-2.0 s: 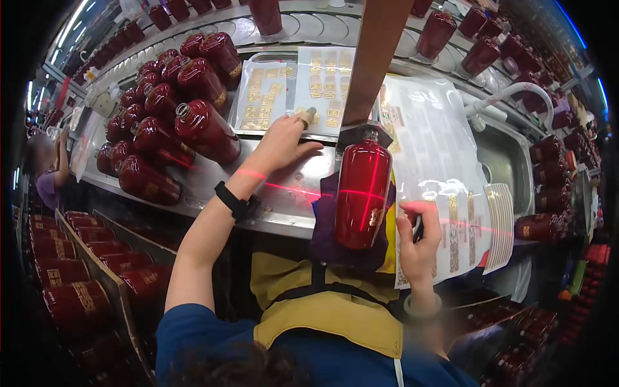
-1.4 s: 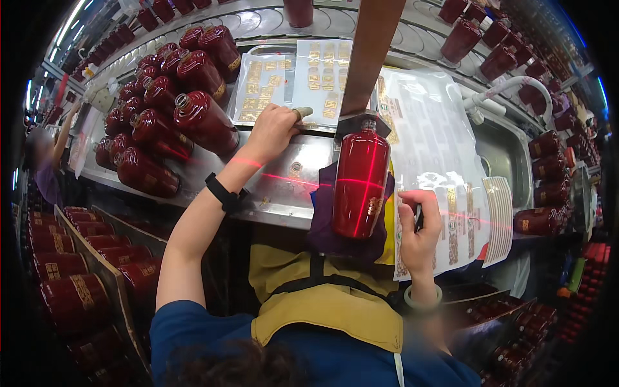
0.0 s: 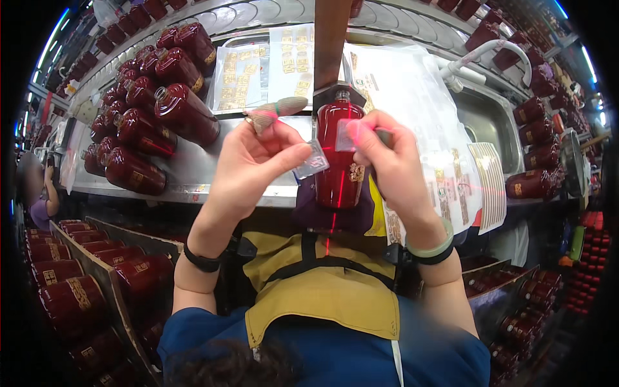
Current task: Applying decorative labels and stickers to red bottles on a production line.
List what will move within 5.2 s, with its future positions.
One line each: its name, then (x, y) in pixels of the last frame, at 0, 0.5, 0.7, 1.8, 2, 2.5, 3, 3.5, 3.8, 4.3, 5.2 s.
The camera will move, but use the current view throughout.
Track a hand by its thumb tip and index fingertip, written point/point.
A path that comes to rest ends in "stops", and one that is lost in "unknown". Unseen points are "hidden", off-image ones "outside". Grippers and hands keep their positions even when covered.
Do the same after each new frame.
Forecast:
dark green scraper card: (384, 139) (414, 148) (416, 155) (398, 160) (395, 161) (381, 149) (382, 149) (382, 149) (382, 150) (382, 149) (375, 159)
square gold four-character decal: (346, 135) (384, 139) (388, 147) (351, 150) (353, 151) (342, 144) (343, 140) stops
square gold four-character decal: (311, 162) hidden hidden (274, 96) stops
left hand: (304, 150)/(296, 125) (279, 92)/(280, 79) (285, 97)/(275, 76) (319, 137)/(308, 114) (344, 148)/(324, 115) (330, 137)/(328, 123) (335, 136)/(328, 121) (330, 130)/(326, 118) (335, 133)/(328, 119) (331, 131)/(327, 121) (324, 131)/(325, 119)
right hand: (347, 129)/(347, 140) (385, 134)/(386, 136) (386, 141)/(390, 146) (342, 212)/(370, 143) (359, 162)/(377, 127) (346, 138)/(364, 118) (350, 139)/(364, 119) (350, 139)/(364, 119) (347, 141)/(363, 120) (347, 140)/(364, 120) (362, 135)/(369, 118)

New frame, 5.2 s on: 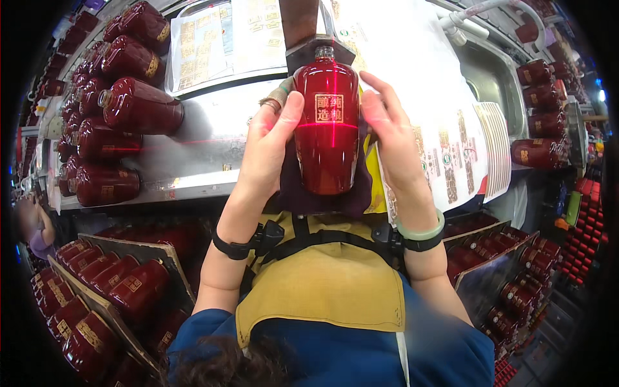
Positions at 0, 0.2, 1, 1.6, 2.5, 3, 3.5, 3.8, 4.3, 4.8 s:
dark green scraper card: (371, 131) (369, 135) (352, 161) (372, 114) (363, 92) (344, 94) (326, 104) (327, 45) (332, 115) (462, 103)
square gold four-character decal: (329, 108) (329, 108) (330, 108) (329, 108) (330, 108) (327, 109) (327, 109) (327, 109) (327, 109) (305, 111)
left hand: (304, 100)/(305, 82) (316, 109)/(301, 82) (317, 110)/(299, 78) (323, 106)/(301, 77) (331, 112)/(297, 79) (238, 102)/(265, 83) (239, 93)/(276, 79) (238, 96)/(278, 83) (249, 96)/(292, 84) (357, 199)/(320, 120)
right hand: (353, 101)/(360, 77) (374, 119)/(374, 97) (349, 144)/(352, 132) (338, 108)/(352, 107) (373, 90)/(358, 63) (359, 102)/(342, 90) (347, 114)/(331, 111) (341, 47)/(329, 38) (344, 119)/(325, 120) (458, 103)/(478, 89)

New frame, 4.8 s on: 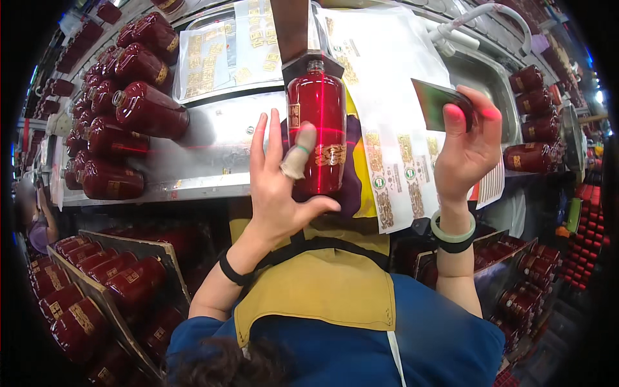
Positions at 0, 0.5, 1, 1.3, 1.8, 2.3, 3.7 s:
red glass bottle: (316, 134) (317, 131) (317, 131) (318, 131) (319, 131) (319, 129) (123, 144)
dark green scraper card: (440, 105) (413, 120) (388, 131) (382, 150) (383, 156) hidden (158, 114)
left hand: (345, 200)/(310, 126) (316, 185)/(283, 130) (300, 169)/(281, 118) (304, 167)/(290, 126) (301, 171)/(288, 124) (220, 111)/(280, 101) (151, 126)/(112, 146)
right hand: (436, 105)/(454, 91) (415, 118)/(429, 104) (395, 125)/(392, 108) (357, 154)/(365, 129) (341, 175)/(362, 122) (327, 198)/(356, 127) (147, 115)/(145, 97)

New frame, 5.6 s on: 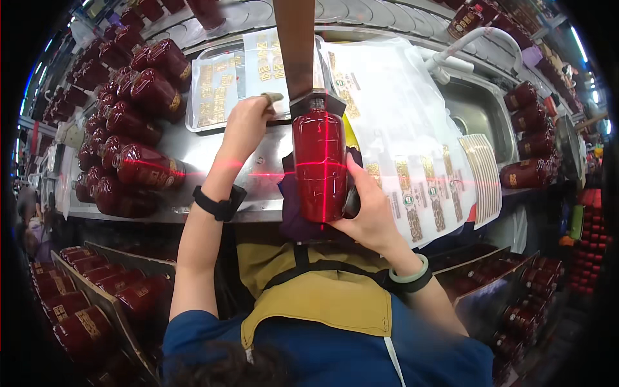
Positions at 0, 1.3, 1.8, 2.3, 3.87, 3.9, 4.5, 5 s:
dark green scraper card: hidden (358, 131) (359, 133) (369, 137) (371, 114) (369, 121) (354, 117) (365, 132)
left hand: (268, 113)/(279, 93) (326, 167)/(310, 138) (326, 170)/(310, 140) (316, 156)/(298, 126) (315, 144)/(296, 119) (315, 144)/(296, 119) (317, 148)/(296, 118) (301, 156)/(293, 128)
right hand: (323, 216)/(347, 158) (322, 128)/(329, 117) (323, 130)/(330, 117) (338, 128)/(338, 116) (350, 121)/(358, 99) (346, 123)/(356, 101) (355, 113)/(356, 89) (342, 135)/(348, 110)

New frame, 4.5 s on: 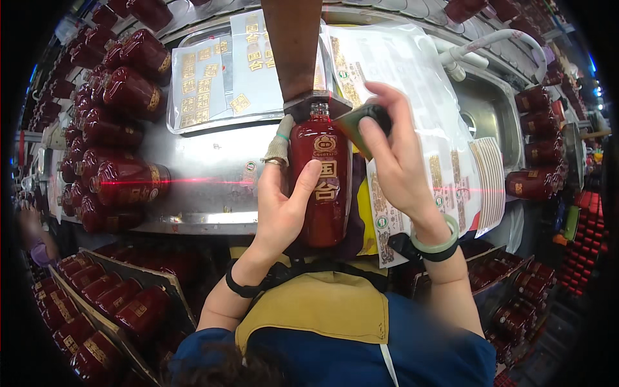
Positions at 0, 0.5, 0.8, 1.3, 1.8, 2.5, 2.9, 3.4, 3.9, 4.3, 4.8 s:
dark green scraper card: (362, 126) (374, 143) (363, 165) (296, 210) (411, 117) (456, 106) (446, 120) (427, 148) (389, 197) (381, 194) (377, 195)
gold two-character logo decal: (326, 167) (325, 166) (323, 162) (324, 151) (322, 167) stops
long gold band decal with green emblem: (346, 74) (346, 74) (346, 74) (346, 74) (346, 74) (412, 91) (448, 82) (333, 183) (321, 198) stops
left hand: (316, 162)/(291, 121) (298, 171)/(288, 132) (312, 180)/(296, 140) (228, 160)/(249, 128) (330, 249)/(342, 189) (252, 181)/(279, 138) (316, 161)/(300, 101) (317, 188)/(303, 145) (278, 203)/(275, 177) (282, 193)/(281, 171) (289, 196)/(285, 172)
right hand: (364, 122)/(366, 90) (347, 147)/(354, 114) (336, 182)/(347, 139) (308, 200)/(288, 196) (406, 126)/(416, 99) (444, 108)/(450, 112) (458, 92)/(461, 89) (354, 208)/(355, 190) (358, 202)/(365, 200) (349, 197)/(353, 194) (347, 193)/(349, 194)

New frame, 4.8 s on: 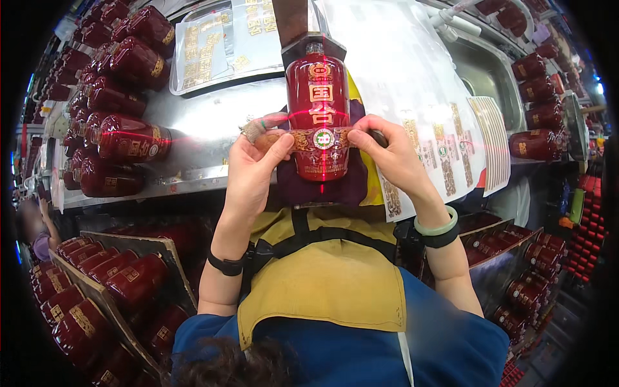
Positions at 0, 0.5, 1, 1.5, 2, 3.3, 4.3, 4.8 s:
gold two-character logo decal: (321, 94) (321, 94) (321, 94) (321, 94) (321, 94) (322, 93) (293, 89) hidden
left hand: (288, 138)/(284, 118) (290, 137)/(283, 118) (289, 139)/(282, 119) (290, 139)/(281, 119) (292, 140)/(283, 118) (316, 185)/(287, 129) (320, 174)/(291, 121) (316, 161)/(283, 107)
right hand: (348, 136)/(349, 140) (347, 136)/(349, 140) (349, 137)/(351, 141) (349, 138)/(351, 143) (349, 136)/(353, 137) (323, 172)/(357, 112) (337, 136)/(349, 106) (332, 137)/(344, 110)

